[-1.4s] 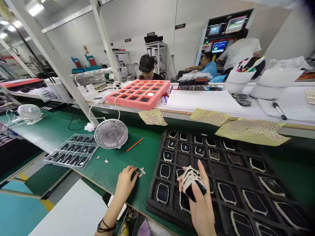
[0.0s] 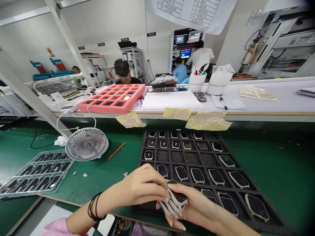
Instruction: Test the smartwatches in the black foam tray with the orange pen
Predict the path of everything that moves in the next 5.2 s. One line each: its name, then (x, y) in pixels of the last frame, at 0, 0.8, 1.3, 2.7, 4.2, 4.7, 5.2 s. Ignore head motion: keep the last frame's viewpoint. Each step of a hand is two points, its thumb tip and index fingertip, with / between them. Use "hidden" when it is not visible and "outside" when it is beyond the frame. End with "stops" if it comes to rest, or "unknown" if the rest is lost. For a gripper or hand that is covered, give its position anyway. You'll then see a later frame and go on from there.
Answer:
stack of silver smartwatches: (173, 200) (176, 209) (176, 208) (179, 183) (215, 189) stops
left hand: (165, 200)/(169, 196) (176, 224)/(190, 184) (173, 210)/(181, 182) (186, 193)/(191, 173) (138, 148)/(152, 146) (136, 157)/(151, 156) (135, 154)/(150, 153)
right hand: (168, 183)/(157, 195) (171, 191)/(164, 219) (170, 187)/(160, 204) (177, 185)/(173, 172) (213, 183)/(205, 176) unknown

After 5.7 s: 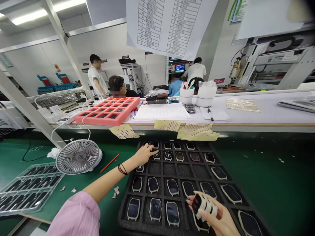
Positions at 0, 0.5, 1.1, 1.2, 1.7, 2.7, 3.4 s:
stack of silver smartwatches: (204, 206) (205, 207) (205, 206) (205, 207) (204, 207) (183, 171) (184, 168)
left hand: (148, 154)/(159, 151) (157, 151)/(169, 150) (148, 152)/(159, 150) (148, 153)/(158, 152) (129, 164)/(143, 160) (161, 168)/(166, 159) (184, 176)/(185, 162)
right hand: (201, 201)/(194, 191) (202, 205)/(195, 192) (203, 205)/(195, 191) (204, 204)/(196, 191) (202, 205)/(195, 192) (177, 172)/(176, 165) (188, 158)/(185, 163)

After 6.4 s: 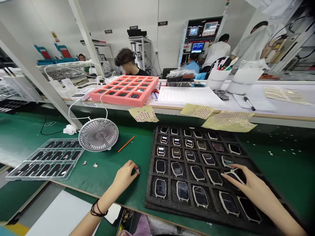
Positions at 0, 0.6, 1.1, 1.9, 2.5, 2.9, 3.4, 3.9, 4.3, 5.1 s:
stack of silver smartwatches: (236, 176) (232, 176) (228, 177) (240, 174) (205, 185) (206, 184) (203, 192) (189, 193) (180, 186) (186, 179)
small metal connector piece: (138, 170) (139, 169) (138, 169) (147, 160) (197, 169) (197, 171) hidden hidden hidden (173, 174)
left hand: (138, 172)/(138, 171) (139, 169)/(138, 170) (140, 168)/(138, 170) (149, 164)/(147, 161) (196, 172)/(198, 171) (196, 174)/(199, 173) (193, 181)/(191, 171) (180, 181)/(181, 168) (165, 171)/(167, 163) (170, 172)/(168, 171)
right hand: (225, 172)/(230, 166) (226, 171)/(221, 162) (224, 174)/(218, 166) (235, 169)/(228, 160) (212, 193)/(215, 170) (209, 194)/(213, 171) (204, 201)/(205, 175) (192, 202)/(188, 177) (185, 191)/(180, 172) (193, 178)/(188, 162)

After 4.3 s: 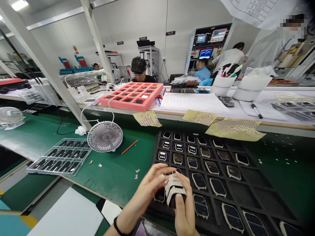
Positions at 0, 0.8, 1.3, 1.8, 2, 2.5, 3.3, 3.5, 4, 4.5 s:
stack of silver smartwatches: (175, 191) (183, 184) (187, 186) (191, 186) (184, 185) (178, 181) (179, 201) (182, 201) (183, 211) (196, 189)
small metal connector piece: hidden (169, 178) (178, 176) (183, 177) hidden hidden hidden hidden hidden hidden
left hand: (162, 175)/(165, 167) (166, 176)/(164, 174) (176, 177)/(177, 181) (179, 195)/(184, 182) (176, 193)/(181, 181) (135, 178)/(137, 176) (169, 202)/(175, 202) (173, 206)/(175, 203) (181, 219)/(185, 199) (191, 204)/(191, 175)
right hand: (180, 196)/(176, 177) (189, 184)/(186, 168) (190, 188)/(190, 170) (194, 190)/(196, 171) (187, 185)/(185, 170) (187, 173)/(179, 162) (177, 183)/(167, 182) (177, 184)/(168, 183) (180, 192)/(167, 191) (190, 184)/(188, 166)

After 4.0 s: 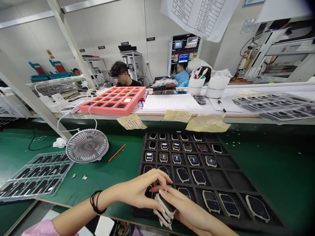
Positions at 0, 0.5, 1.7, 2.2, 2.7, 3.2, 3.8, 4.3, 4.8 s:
stack of silver smartwatches: (165, 207) (176, 183) (193, 184) (214, 186) (221, 186) (225, 188) (227, 190) (234, 192) (246, 200)
left hand: (163, 215)/(166, 195) (173, 198)/(172, 171) (192, 192)/(203, 176) (180, 166)/(181, 152) (166, 166)/(169, 154) (175, 161)/(179, 153) (181, 162)/(186, 154) (182, 173)/(186, 165) (197, 168)/(200, 160)
right hand: (161, 189)/(151, 191) (171, 180)/(170, 163) (192, 183)/(187, 175) (209, 189)/(201, 175) (218, 184)/(210, 175) (221, 187)/(213, 176) (223, 188)/(214, 177) (230, 190)/(220, 178) (241, 198)/(229, 184)

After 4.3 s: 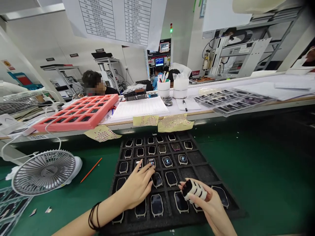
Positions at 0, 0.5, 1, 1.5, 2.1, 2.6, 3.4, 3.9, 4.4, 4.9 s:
stack of silver smartwatches: (194, 191) (203, 197) (208, 196) (212, 198) (213, 197) (213, 198) (199, 178) hidden hidden hidden
left hand: (152, 181)/(157, 172) (168, 171)/(171, 162) (170, 168)/(172, 161) (181, 165)/(184, 155) (183, 180)/(190, 174) (182, 171)/(186, 164) (200, 188)/(204, 169) (199, 161)/(196, 149) (197, 160)/(201, 153) (105, 163)/(110, 160)
right hand: (189, 190)/(185, 178) (197, 197)/(192, 183) (203, 196)/(197, 182) (207, 197)/(201, 183) (207, 196)/(202, 184) (208, 198)/(203, 185) (207, 170)/(198, 164) (202, 165)/(196, 159) (195, 179)/(193, 163) (198, 180)/(194, 169)

